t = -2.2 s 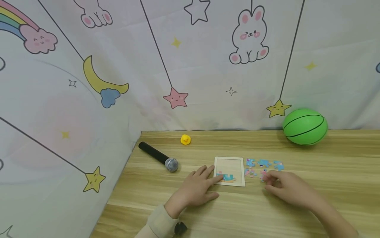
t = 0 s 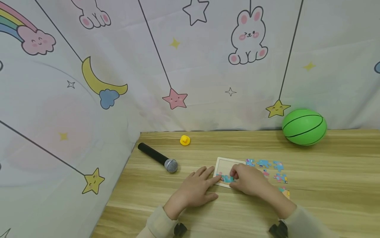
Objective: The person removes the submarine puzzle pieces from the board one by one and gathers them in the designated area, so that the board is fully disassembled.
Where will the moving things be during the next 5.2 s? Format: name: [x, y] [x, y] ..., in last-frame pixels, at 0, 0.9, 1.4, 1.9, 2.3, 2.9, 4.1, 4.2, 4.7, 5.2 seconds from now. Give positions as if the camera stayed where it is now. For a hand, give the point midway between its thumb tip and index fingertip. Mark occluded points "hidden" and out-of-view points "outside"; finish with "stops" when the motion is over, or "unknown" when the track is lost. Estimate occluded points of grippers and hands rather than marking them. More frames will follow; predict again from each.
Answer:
blue puzzle piece with orange edge: [228, 179] [250, 177] [266, 190] [264, 192] stops
right hand: [227, 181] [248, 174] [263, 186] [263, 185] [259, 183] [240, 175] [218, 176] [218, 176] [218, 173] [225, 169]

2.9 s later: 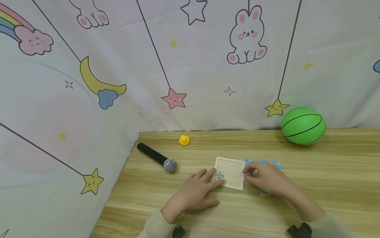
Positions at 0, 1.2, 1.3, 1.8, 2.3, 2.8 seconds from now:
orange, blue and pink corner puzzle piece: [220, 177] [219, 178] [218, 178] [219, 177] [226, 175] [243, 179]
right hand: [239, 175] [217, 175] [217, 175] [218, 172] [224, 169] [240, 172]

